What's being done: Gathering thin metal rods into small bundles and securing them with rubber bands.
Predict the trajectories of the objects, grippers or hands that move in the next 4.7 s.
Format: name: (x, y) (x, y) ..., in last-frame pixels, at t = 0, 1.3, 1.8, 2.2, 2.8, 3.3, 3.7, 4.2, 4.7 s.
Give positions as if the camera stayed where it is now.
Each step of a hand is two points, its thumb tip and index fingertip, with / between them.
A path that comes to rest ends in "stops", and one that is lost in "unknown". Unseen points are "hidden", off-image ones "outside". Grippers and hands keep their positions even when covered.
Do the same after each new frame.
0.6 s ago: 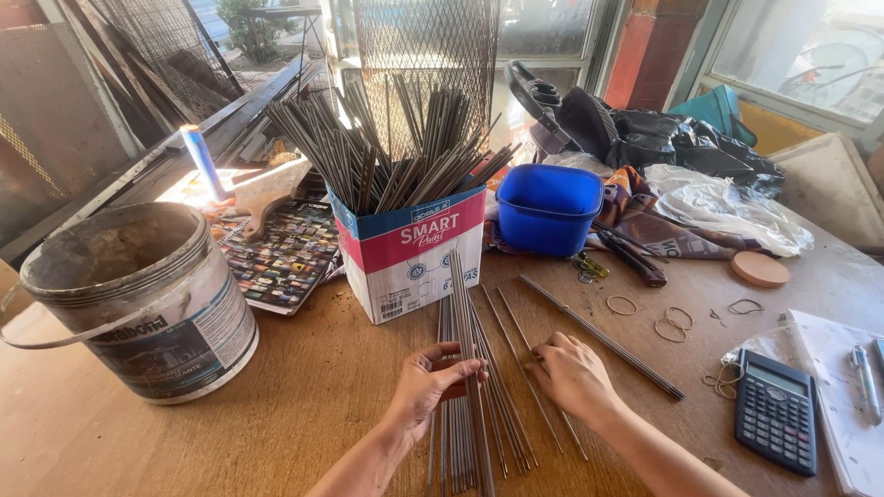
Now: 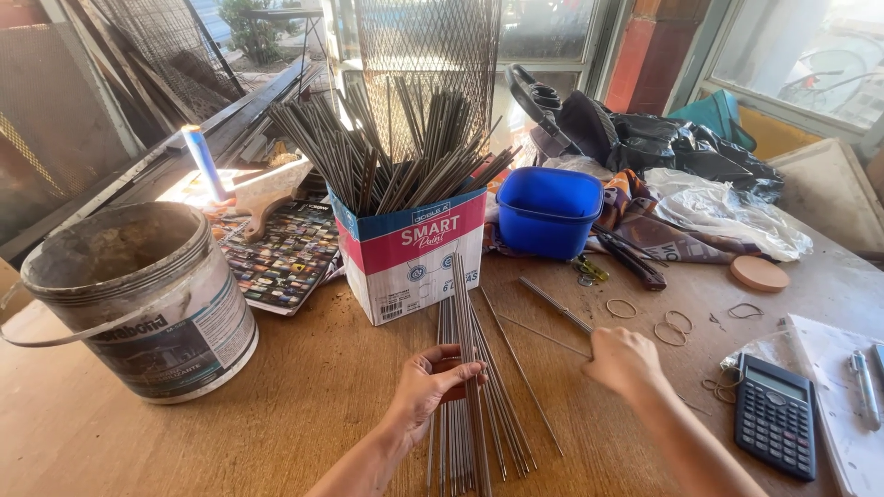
thin metal rod: (521, 369) (521, 369) (547, 363) (568, 359) hidden hidden hidden hidden hidden
thin metal rod: hidden hidden hidden hidden hidden hidden hidden (519, 375) (554, 365)
right hand: (589, 371)/(601, 370) (509, 371)/(504, 357) (533, 365)/(544, 342) (568, 369)/(577, 366) (506, 391)/(503, 382) (487, 401)/(491, 390) (500, 376)/(518, 374) (503, 376)/(524, 365) (552, 374)/(561, 366)

